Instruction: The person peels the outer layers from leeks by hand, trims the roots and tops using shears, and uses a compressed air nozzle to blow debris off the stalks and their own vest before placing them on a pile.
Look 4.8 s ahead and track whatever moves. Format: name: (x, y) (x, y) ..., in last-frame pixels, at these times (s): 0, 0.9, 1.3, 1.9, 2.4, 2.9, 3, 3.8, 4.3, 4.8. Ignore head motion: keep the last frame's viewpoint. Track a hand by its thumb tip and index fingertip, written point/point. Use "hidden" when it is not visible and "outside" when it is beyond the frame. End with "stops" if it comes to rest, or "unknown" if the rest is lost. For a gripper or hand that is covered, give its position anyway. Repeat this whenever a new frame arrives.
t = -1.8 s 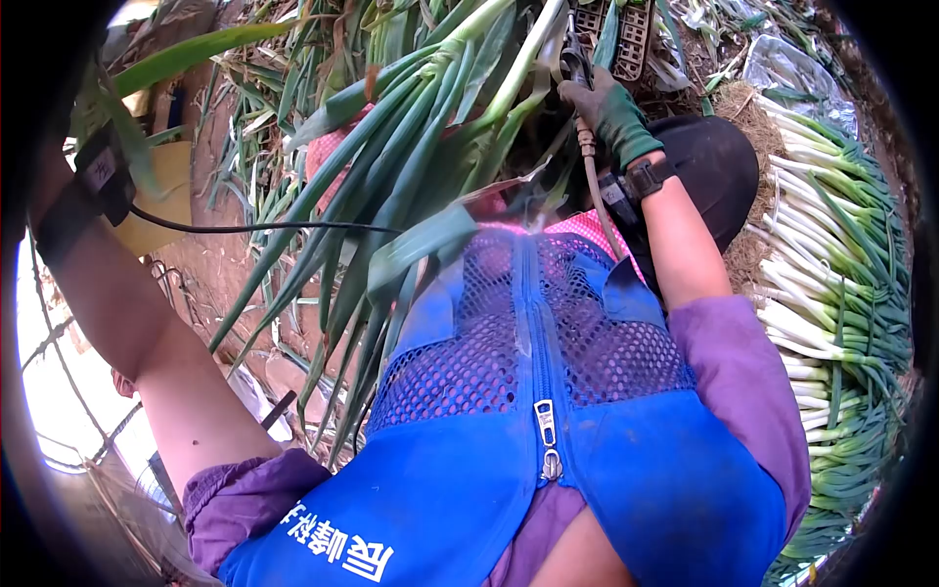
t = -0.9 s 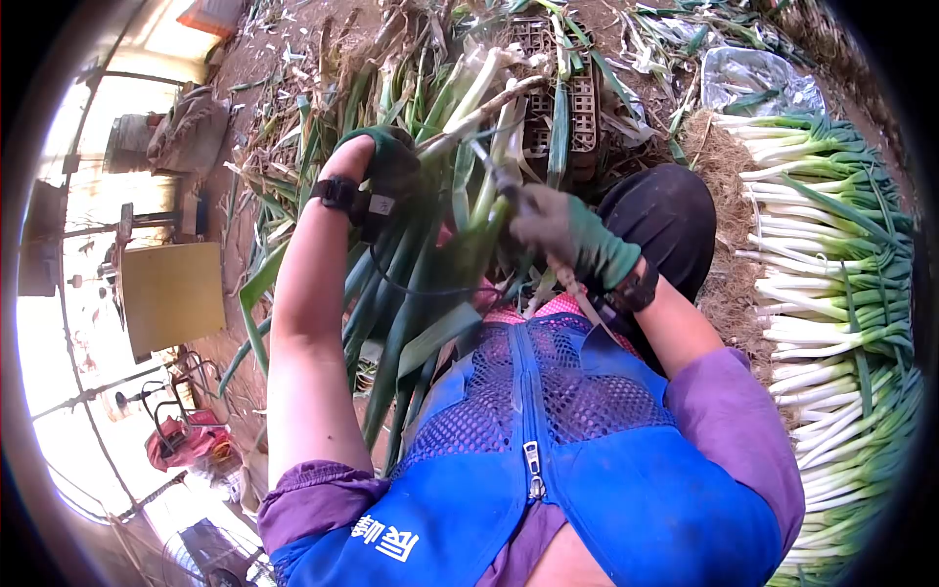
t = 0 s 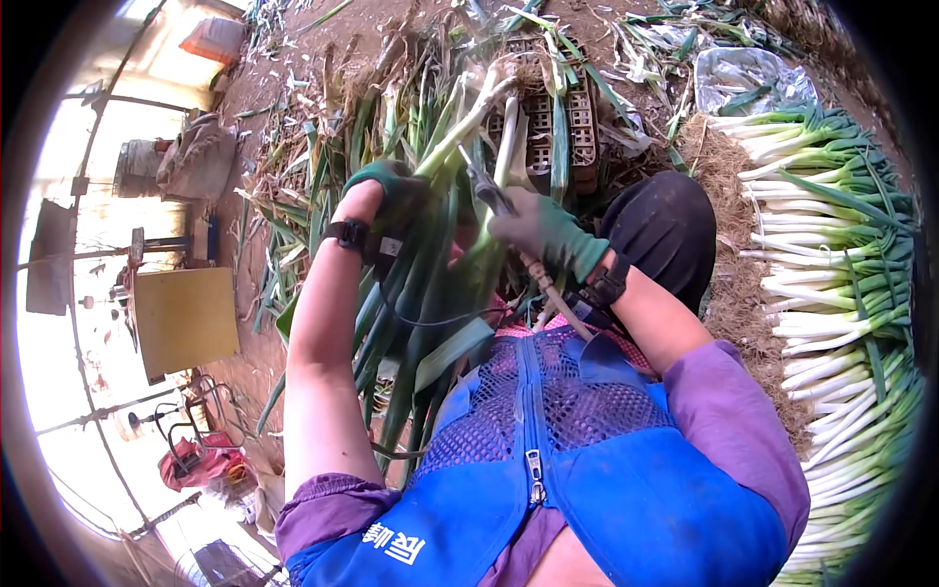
compressed air nozzle with hose: (491, 198) (493, 189) (492, 220) (516, 125) (564, 142) (556, 164) (556, 164) (556, 164) hidden hidden
bunch of white-stalked leeks: (428, 167) (438, 151) (434, 152) (440, 152) (438, 172) (439, 176) (435, 170) (428, 139) (399, 158) (227, 158)
left hand: (426, 186)/(415, 188) (417, 163)/(423, 161) (408, 166)/(408, 156) (445, 180)/(430, 165) (383, 162)/(380, 167) (375, 189)/(360, 184) (335, 174)/(317, 168) (432, 165)/(440, 160) (376, 194)/(384, 181) (340, 194)/(347, 88)
right hand: (497, 217)/(502, 207) (503, 228)/(504, 210) (506, 255)/(508, 237) (509, 149)/(520, 155) (536, 155)/(553, 142) (484, 198)/(479, 215) (482, 191)/(479, 209) (490, 138)/(478, 136) (490, 50)/(445, 69) (303, 200)/(322, 113)

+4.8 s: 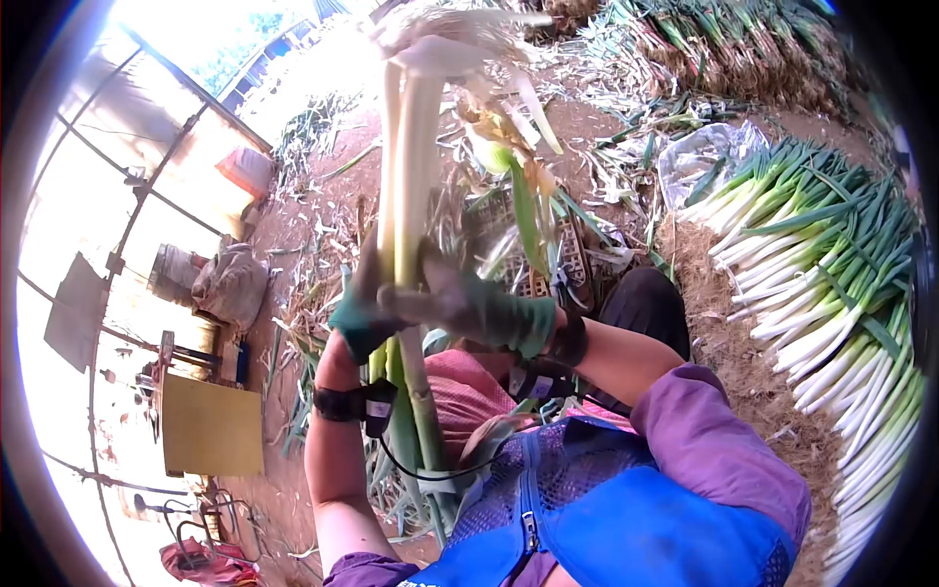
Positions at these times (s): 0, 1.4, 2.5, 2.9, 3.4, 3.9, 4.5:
bunch of white-stalked leeks: (402, 249) (451, 329) (453, 331) (455, 327) (459, 340) (472, 344) (464, 346)
clump of peeled leek skins: (462, 51) (478, 213) (498, 197) (483, 202) (464, 220) (518, 198) (674, 132)
left hand: (410, 300)/(404, 235) (452, 396)/(437, 364) (434, 402)/(434, 358) (439, 398)/(440, 353) (436, 401)/(439, 358) (456, 397)/(450, 350) (463, 396)/(445, 362)
right hand: (399, 292)/(396, 248) (519, 205)/(526, 206) (545, 226)/(545, 220) (519, 246)/(520, 238) (505, 265)/(507, 256) (521, 240)/(524, 232) (656, 146)/(652, 131)

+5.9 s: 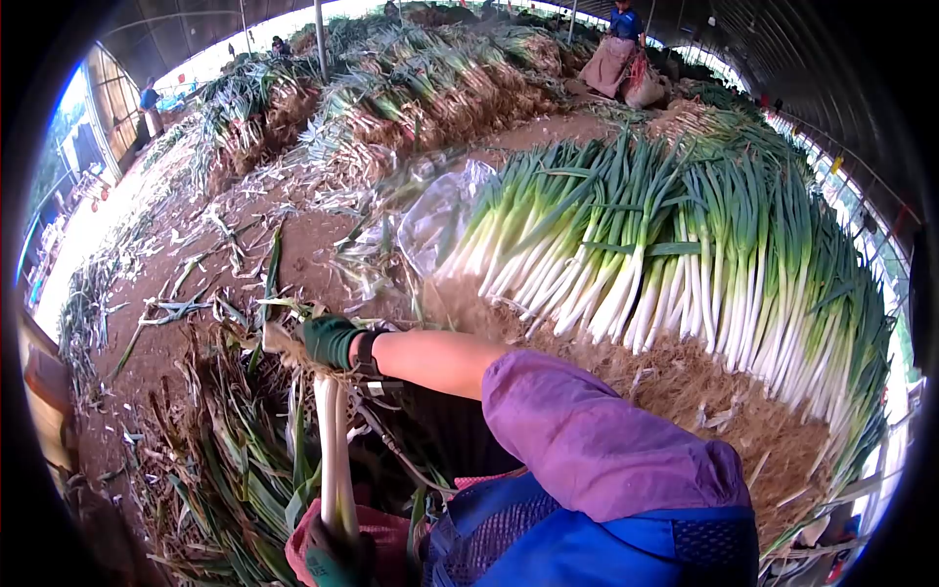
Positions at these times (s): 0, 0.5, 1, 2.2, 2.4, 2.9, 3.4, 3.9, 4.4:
bunch of white-stalked leeks: (337, 484) (323, 501) (259, 519) (284, 518) (289, 517) (292, 485) (296, 482) (296, 375) (632, 177)
clump of peeled leek skins: (283, 338) (476, 285) (352, 245) hidden hidden hidden hidden hidden hidden
left hand: (361, 539)/(316, 511) (350, 550)/(311, 527) (305, 559)/(277, 533) (317, 544)/(274, 525) (329, 539)/(270, 518) (333, 520)/(299, 503) (347, 515)/(302, 497) (319, 467)/(261, 437) (263, 430)/(229, 407)
right hand: (300, 346)/(308, 339) (484, 294)/(489, 288) (360, 254)/(365, 238) (263, 520)/(250, 517) (265, 529)/(256, 525) (321, 476)/(312, 473) (317, 481)/(285, 497) (299, 419)/(297, 414) (624, 192)/(640, 171)

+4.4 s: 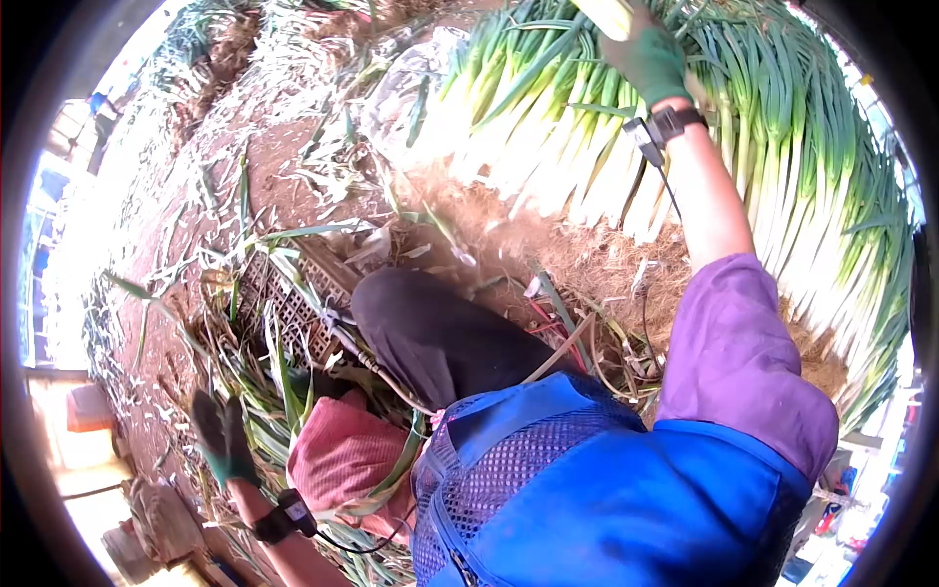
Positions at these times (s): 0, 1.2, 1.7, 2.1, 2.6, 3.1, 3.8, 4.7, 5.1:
bunch of white-stalked leeks: (609, 18) (599, 81) (575, 93) (569, 87) (541, 67) (527, 85) stops
single peeled leek: hidden hidden (620, 98) (616, 95) (616, 95) (626, 94) (622, 122) (615, 111) (604, 109)
left hand: (227, 401)/(196, 388) (388, 405)/(384, 400) (396, 413)/(394, 407) (393, 409)/(387, 401) (390, 400)/(386, 399) (388, 405)/(387, 405) (391, 395)/(388, 393) (385, 394)/(379, 389) (378, 396)/(371, 388)
right hand: (605, 40)/(627, 14) (588, 117)/(628, 115) (569, 122)/(615, 124) (567, 134)/(596, 111) (540, 93)/(554, 103) (575, 106)/(594, 102) (478, 202)/(487, 191) (594, 136)/(619, 130) (572, 130)/(584, 127)

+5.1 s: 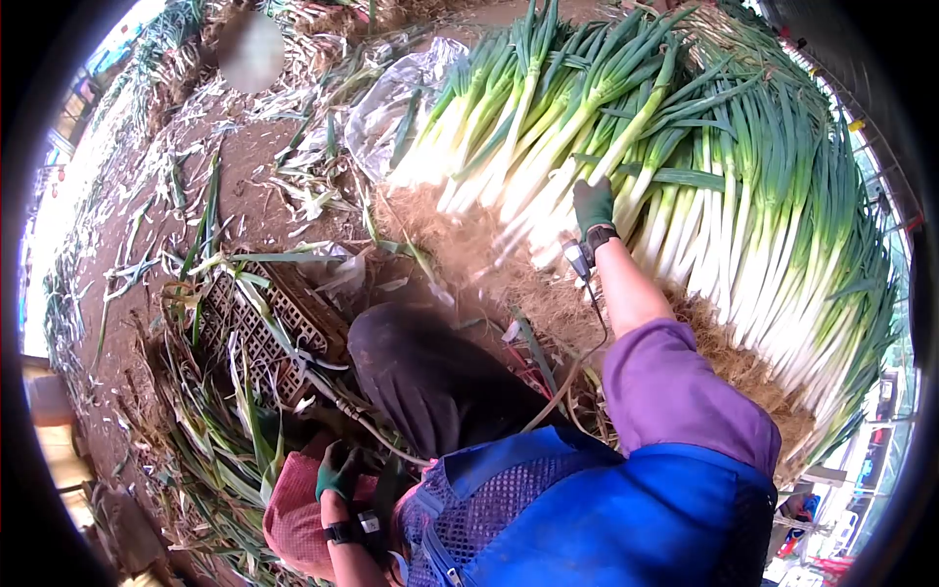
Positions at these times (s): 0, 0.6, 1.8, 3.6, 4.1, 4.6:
single peeled leek: (612, 158) (376, 222) (405, 329) (546, 98) (684, 174) (644, 188)
left hand: (356, 451)/(347, 440) (266, 330)/(270, 311) (225, 389)/(233, 388) (153, 438)/(137, 422) (297, 417)/(306, 421) (360, 413)/(370, 418)
right hand: (577, 179)/(589, 176) (438, 373)/(413, 320) (584, 224)/(546, 209) (657, 147)/(655, 139) (647, 207)/(659, 212) (608, 229)/(614, 237)

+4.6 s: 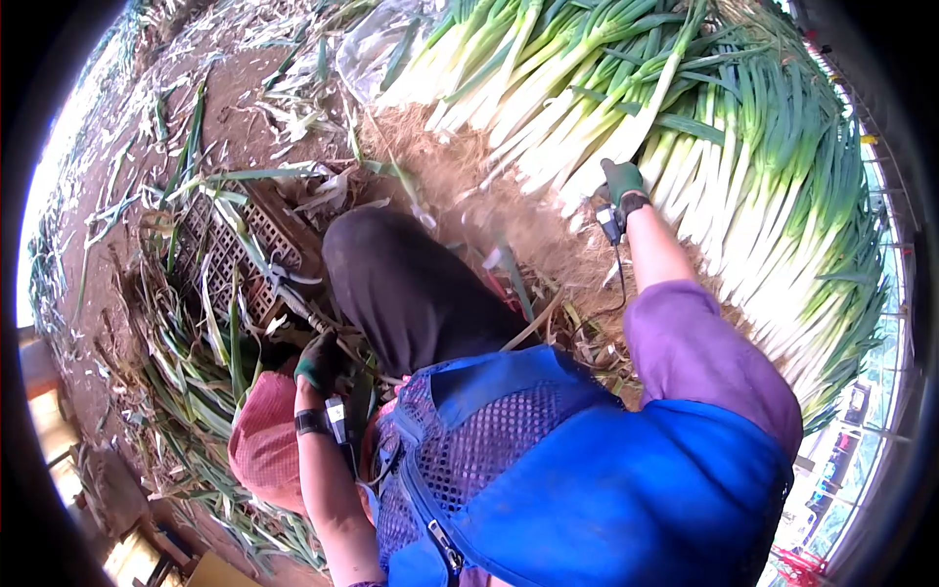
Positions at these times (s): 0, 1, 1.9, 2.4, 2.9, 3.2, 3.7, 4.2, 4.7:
compressed air nozzle with hose: (282, 286) (282, 286) (274, 294) (224, 295) (236, 318) (258, 297) (241, 285) (239, 285) (250, 243)
single peeled leek: (643, 129) (640, 141) (566, 96) stops
bunch of unpeeled leeks: hidden hidden hidden (189, 336) (189, 336) (189, 336) (182, 316) (198, 307) (165, 317)
left hand: (331, 333)/(341, 339) (339, 332)/(350, 337) (313, 344)/(320, 345) (312, 411)/(303, 394) (231, 453)/(224, 430) (181, 424)/(176, 420) (183, 324)/(150, 334) (193, 324)/(187, 328) (142, 338)/(138, 334)
right hand: (601, 162)/(607, 172) (603, 206)/(629, 185) (618, 183)/(627, 170) (223, 351)/(215, 301) (240, 375)/(224, 349) (256, 345)/(253, 318) (242, 332)/(243, 300) (237, 325)/(235, 293) (234, 295)/(234, 266)

